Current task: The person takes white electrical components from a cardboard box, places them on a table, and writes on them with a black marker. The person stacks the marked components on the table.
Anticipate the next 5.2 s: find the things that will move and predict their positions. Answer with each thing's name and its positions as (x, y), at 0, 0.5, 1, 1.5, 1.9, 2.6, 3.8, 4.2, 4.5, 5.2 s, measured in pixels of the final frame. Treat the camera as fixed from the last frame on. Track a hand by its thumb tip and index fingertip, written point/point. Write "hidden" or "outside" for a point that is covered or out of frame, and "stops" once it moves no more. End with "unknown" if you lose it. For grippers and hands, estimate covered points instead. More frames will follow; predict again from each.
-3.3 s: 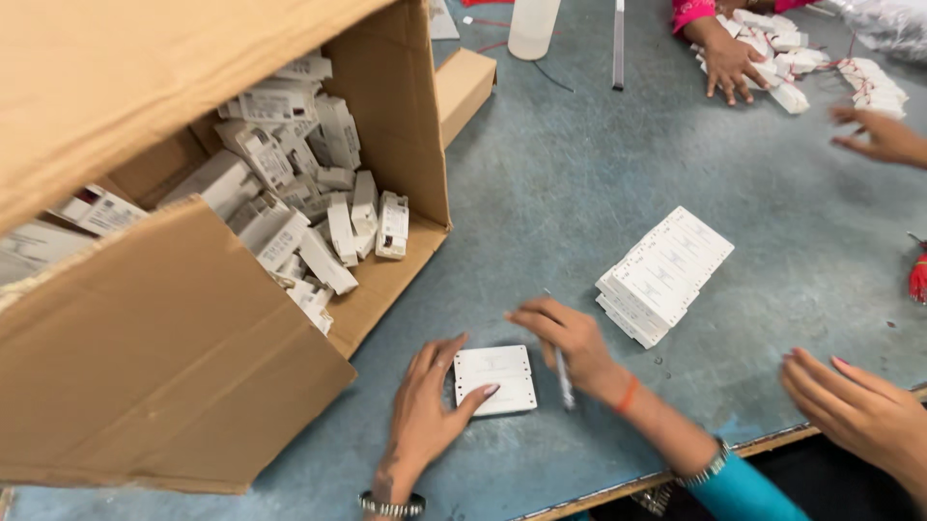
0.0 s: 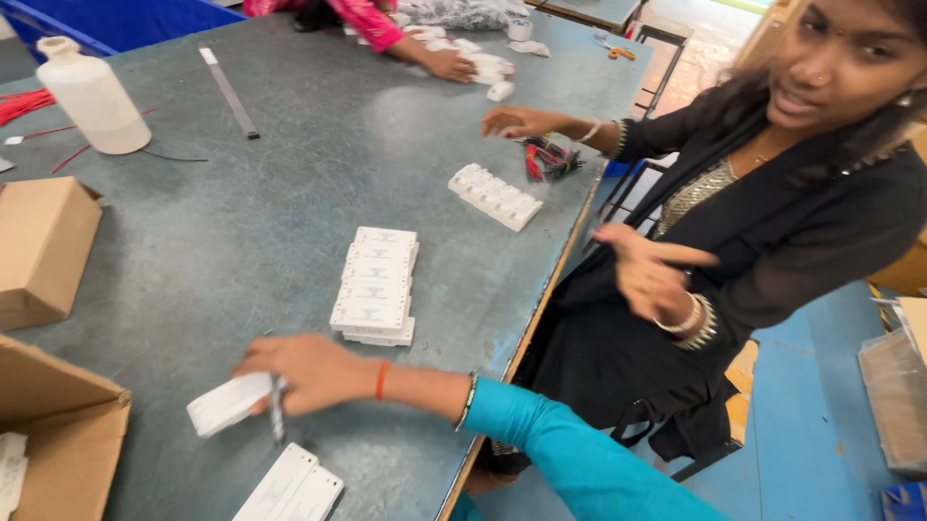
black marker: (277, 408) (313, 391) (294, 412) (293, 435) (298, 349) (241, 366) outside (93, 398) (259, 381) (246, 419)
white electrical component: (311, 499) (311, 499) (320, 488) (323, 488) (332, 485) stops
white electrical component: (278, 482) (278, 482) (292, 467) (298, 470) stops
white electrical component: (229, 404) (276, 390) (264, 420) (269, 450) stops
white electrical component: hidden hidden hidden hidden hidden hidden outside (38, 412) (222, 421) (239, 433)
left hand: (266, 497)/(248, 483) outside/(223, 507) (305, 511)/(230, 486) (246, 516)/(218, 495) outside/(195, 513) outside/(168, 520) (183, 512)/(185, 516) (176, 515)/(184, 519) (168, 520)/(180, 520) outside/(182, 519)
right hand: (254, 416)/(236, 380) (287, 407)/(269, 376) (270, 427)/(247, 411) (266, 448)/(243, 445) (267, 349)/(251, 362) (187, 375)/(182, 377) outside/(17, 385) (75, 404)/(83, 380) (240, 392)/(231, 387) (239, 416)/(204, 436)

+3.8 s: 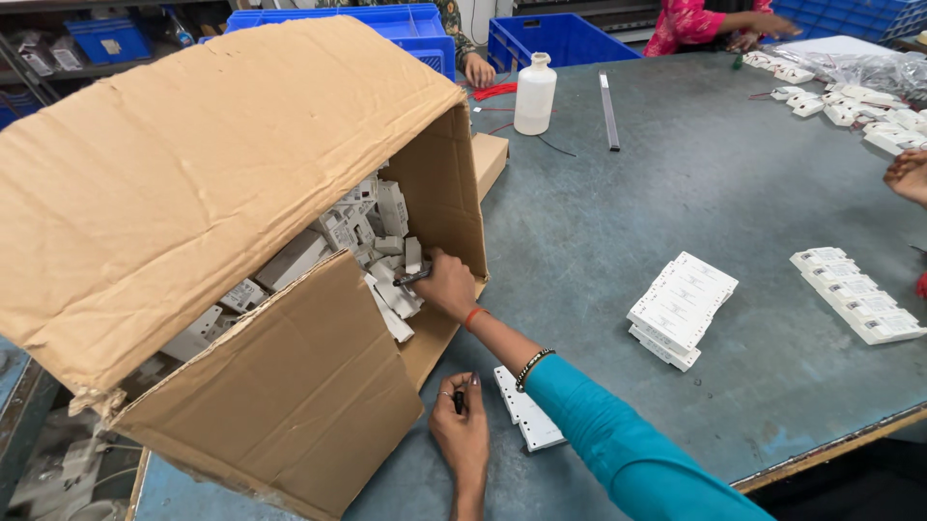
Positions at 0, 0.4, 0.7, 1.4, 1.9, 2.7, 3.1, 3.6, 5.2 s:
black marker: (414, 274) (460, 282) (541, 325) (525, 346) (433, 308) (554, 274) (543, 318) (558, 311) (556, 359)
white electrical component: (413, 256) (433, 276) (504, 339) (512, 351) (543, 368) stops
white electrical component: hidden hidden hidden (419, 281) (419, 276) (523, 288) (524, 306) (543, 312) (522, 351)
left hand: (474, 379)/(471, 382) (471, 378)/(471, 384) (468, 377)/(469, 383) (461, 377)/(473, 383) (460, 374)/(476, 387) (467, 376)/(478, 386) (469, 380)/(478, 391) (468, 383)/(473, 389) (535, 453)/(515, 393)
right hand: (405, 278)/(427, 256) (454, 281)/(459, 269) (529, 325)/(521, 320) (522, 341)/(497, 341) (426, 308)/(428, 294) (529, 283)/(514, 283) (533, 317)/(536, 296) (569, 317)/(532, 299) (543, 364)/(535, 344)

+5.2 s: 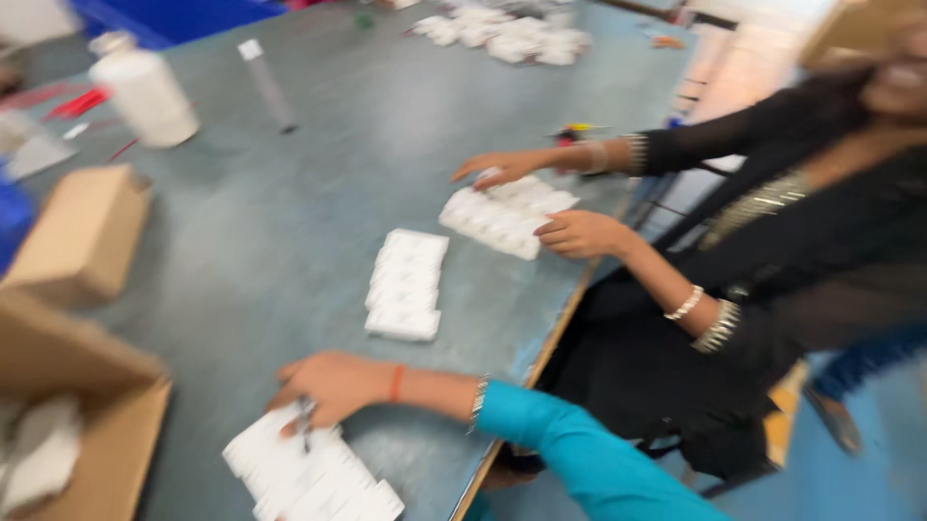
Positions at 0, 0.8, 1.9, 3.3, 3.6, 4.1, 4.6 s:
black marker: (306, 421) (298, 346) (312, 348) (325, 323) (326, 323) (324, 327) (320, 335)
white electrical component: (261, 436) (297, 432) stops
white electrical component: hidden hidden hidden (253, 351) (283, 367) (280, 368) (295, 397)
left hand: (341, 520)/(287, 476) outside/(173, 519) (110, 487)/(110, 481) (272, 354)/(249, 345) (268, 397)/(278, 370) (286, 390)/(271, 356) (304, 399)/(293, 379)
right hand: (288, 441)/(273, 417) (266, 348)/(260, 360) (277, 352)/(275, 364) (289, 321)/(291, 331) (290, 319)/(296, 324) (288, 321)/(293, 325) (285, 333)/(293, 333)

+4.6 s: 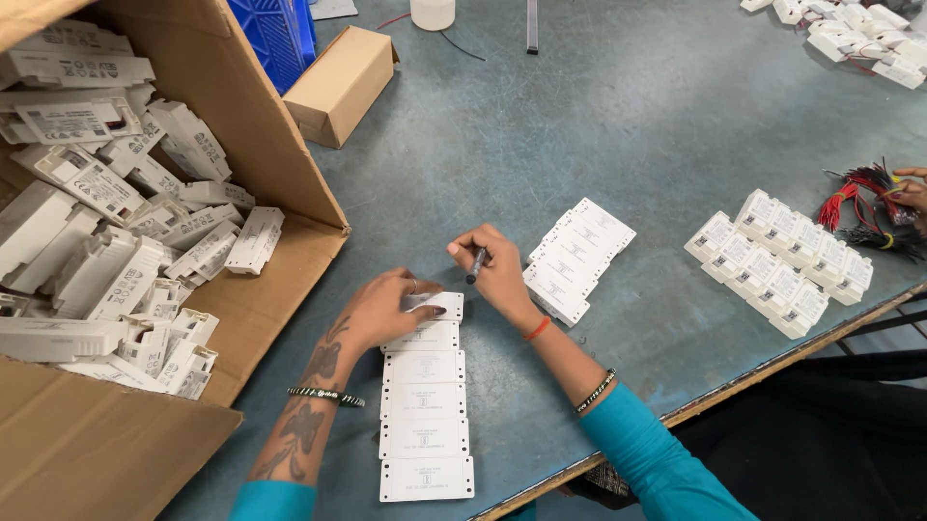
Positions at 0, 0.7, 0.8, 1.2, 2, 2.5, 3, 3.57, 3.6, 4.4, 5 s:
black marker: (475, 265) (470, 269) (472, 269) (466, 272) (506, 261) (463, 451) (452, 505) stops
black marker cap: hidden (366, 283) (371, 283) (382, 285) hidden hidden hidden (332, 515) stops
white electrical component: (427, 478) (427, 478) (427, 478) (427, 478) (427, 478) (432, 502) (420, 507) stops
white electrical component: (424, 437) (424, 437) (424, 437) (424, 437) (424, 437) (416, 461) (418, 459) stops
white electrical component: (423, 399) (423, 399) (423, 399) (423, 399) (423, 399) (399, 427) (385, 435) stops
white electrical component: (424, 336) (419, 338) (420, 339) (425, 341) (421, 344) (413, 357) stops
white electrical component: (432, 307) (424, 310) (425, 311) (425, 311) (420, 313) (409, 331) stops
left hand: (439, 314)/(436, 291) (347, 250)/(382, 246) (351, 250)/(391, 246) (365, 250)/(406, 248) (351, 297)/(366, 289) outside/(360, 482) outside/(374, 494) outside/(372, 489) outside/(372, 488) stops
right hand: (449, 248)/(454, 251) (446, 253)/(432, 260) (447, 253)/(431, 260) (442, 257)/(428, 268) (472, 234)/(448, 247) (410, 462)/(403, 470) (405, 520)/(395, 517) outside/(410, 518) stops

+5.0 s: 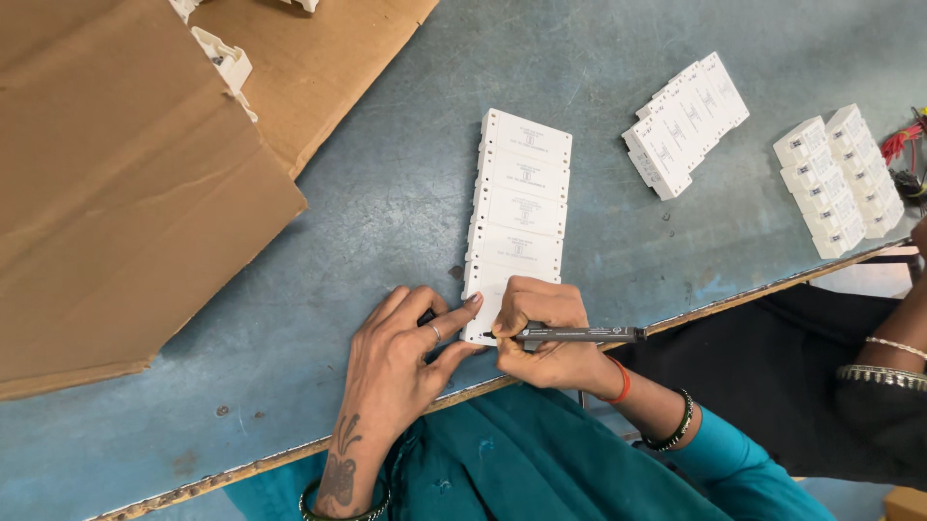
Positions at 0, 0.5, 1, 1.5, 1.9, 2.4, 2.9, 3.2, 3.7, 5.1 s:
black marker: (568, 334) (572, 322) (570, 325) (572, 324) (569, 323) (570, 321) (587, 305) (574, 292) (573, 296) (585, 299)
white electrical component: (485, 330) (487, 330) (485, 330) (485, 330) (484, 329) (483, 329) (504, 330) (506, 334) (503, 334) hidden
right hand: (504, 338)/(521, 336) (507, 333)/(520, 327) (506, 333)/(520, 330) (505, 330)/(523, 327) (503, 328)/(520, 326) (503, 323)/(517, 322) (518, 311)/(535, 312) (504, 299)/(522, 295) (504, 298)/(520, 297) (546, 301)/(550, 308)

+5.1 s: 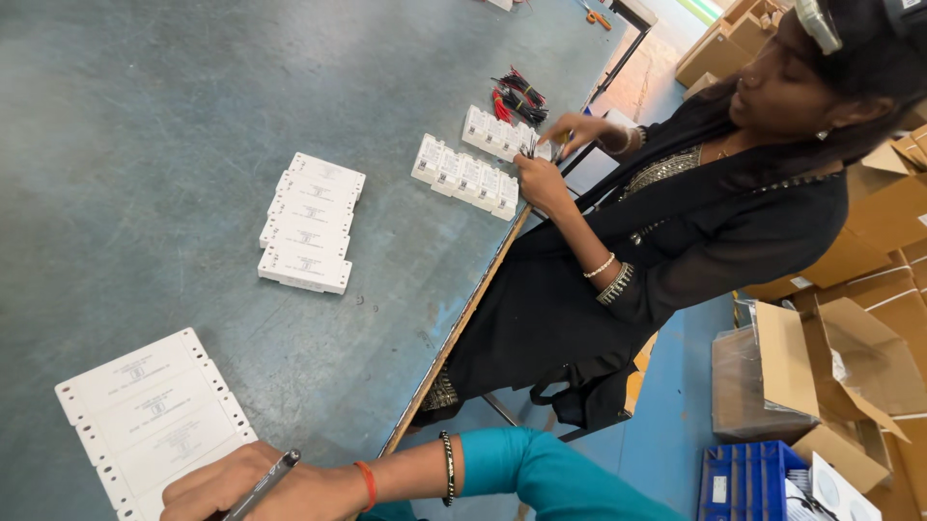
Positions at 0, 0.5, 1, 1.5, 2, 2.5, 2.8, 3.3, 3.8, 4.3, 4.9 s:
black marker: (264, 485) (261, 485) (249, 500) (228, 501) (221, 503) (219, 505) (220, 509) (221, 503) (226, 493) (211, 465) (210, 469)
white electrical component: (196, 470) (196, 470) (196, 470) (196, 470) (196, 470) (196, 470) (196, 470) (196, 470) (196, 470) (173, 507) (167, 509)

